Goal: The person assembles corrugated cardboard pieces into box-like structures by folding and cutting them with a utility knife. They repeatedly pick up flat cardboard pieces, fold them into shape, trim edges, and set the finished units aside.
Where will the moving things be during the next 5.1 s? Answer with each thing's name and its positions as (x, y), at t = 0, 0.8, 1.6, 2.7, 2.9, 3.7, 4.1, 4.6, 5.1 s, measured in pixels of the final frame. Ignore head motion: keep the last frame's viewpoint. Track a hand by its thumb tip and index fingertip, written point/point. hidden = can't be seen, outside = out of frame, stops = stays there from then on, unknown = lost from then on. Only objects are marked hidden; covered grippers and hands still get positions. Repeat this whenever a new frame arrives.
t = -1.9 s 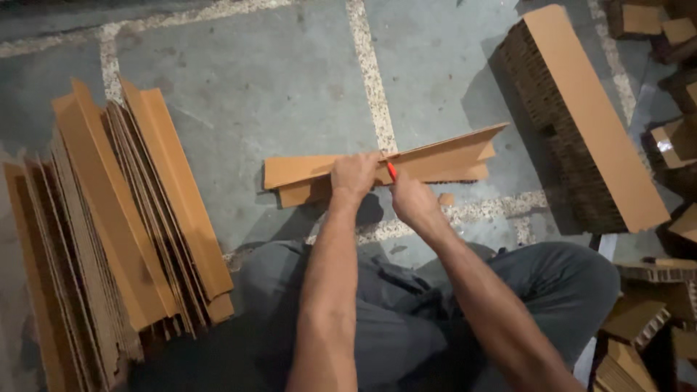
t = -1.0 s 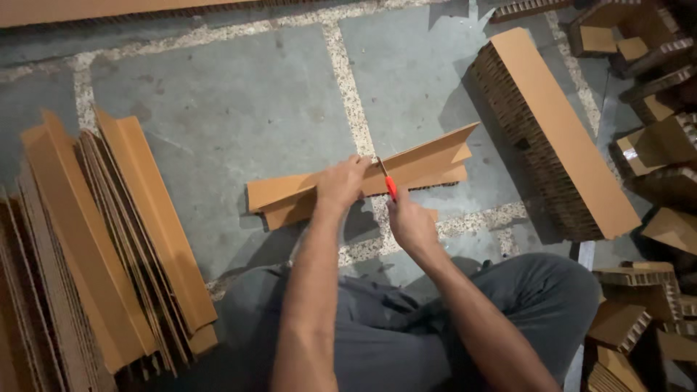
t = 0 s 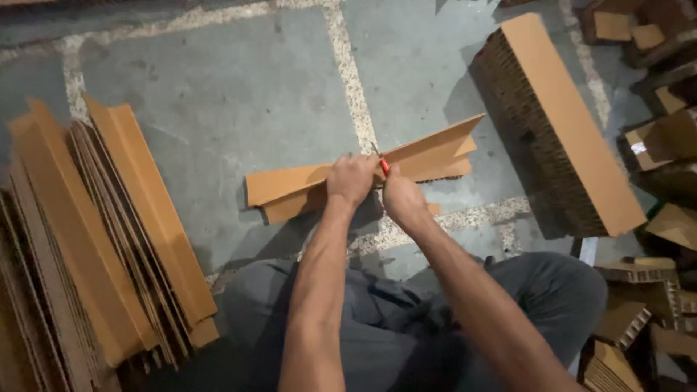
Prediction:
red utility knife: (386, 167) (412, 240) stops
folded brown cardboard strip: (370, 158) (392, 189) (394, 188) (454, 179) (459, 201) (523, 206) (337, 161) (395, 133) outside
notched folded cardboard template strip: (372, 174) (380, 190) (384, 193) (395, 227) stops
left hand: (372, 163)/(372, 163) (377, 184)/(379, 166) (375, 203)/(374, 194) (387, 201)/(392, 186) (409, 204)/(411, 188) (416, 214)/(404, 199) (332, 186)/(321, 171) (342, 196)/(316, 165) (281, 199)/(249, 175)
right hand: (390, 179)/(394, 174) (395, 208)/(394, 186) (387, 167)/(386, 166) (433, 205)/(428, 204) (434, 208)/(438, 200) (453, 216)/(446, 204) (452, 206)/(454, 196) (417, 223)/(424, 205) (459, 141)/(466, 124)

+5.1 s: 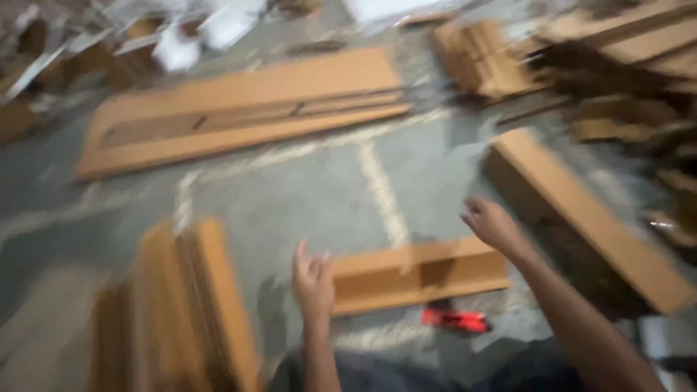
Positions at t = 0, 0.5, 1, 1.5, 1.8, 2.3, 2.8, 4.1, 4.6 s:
notched folded cardboard template strip: (412, 280) (402, 282) (401, 285) (398, 286) (401, 286) (398, 283) (384, 238) (403, 240) (383, 248)
folded brown cardboard strip: (227, 305) (227, 305) (221, 306) (225, 313) (231, 305) (372, 234) (382, 233) (400, 234) (383, 238)
left hand: (326, 255)/(305, 240) (237, 341)/(213, 332) (222, 341)/(219, 334) (219, 330)/(217, 327) (210, 331)/(206, 313) (333, 242)/(344, 235) (342, 269)/(338, 249) (318, 255)/(314, 251) (295, 254)/(280, 256)
right hand: (464, 216)/(469, 203) (435, 274)/(433, 254) (434, 278)/(430, 258) (430, 281)/(427, 260) (433, 284)/(429, 266) (433, 271)/(430, 268) (414, 229)/(410, 225) (478, 223)/(493, 208) (468, 224)/(472, 214)

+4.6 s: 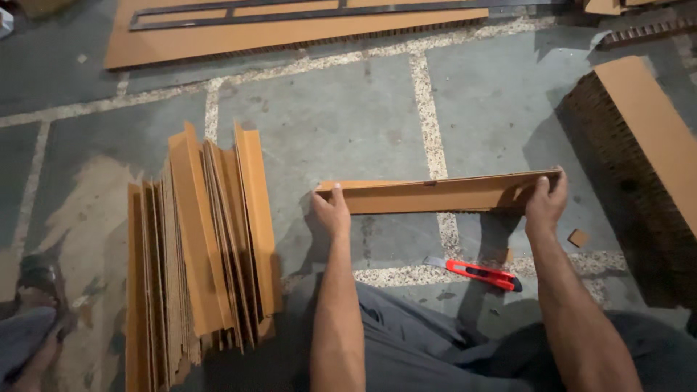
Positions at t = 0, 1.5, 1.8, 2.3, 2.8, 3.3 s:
red utility knife: (478, 273) (478, 273) (478, 273) (468, 247) (473, 214) (455, 208)
left hand: (336, 185)/(322, 184) (419, 191)/(400, 170) (422, 187)/(420, 186) (423, 182)/(420, 183) (434, 184)/(434, 183) (432, 183)/(433, 183)
right hand: (543, 179)/(552, 166) (554, 168)/(556, 170) (557, 165)/(565, 165) (475, 261)/(472, 249) (469, 228)/(480, 211) (452, 225)/(463, 209)

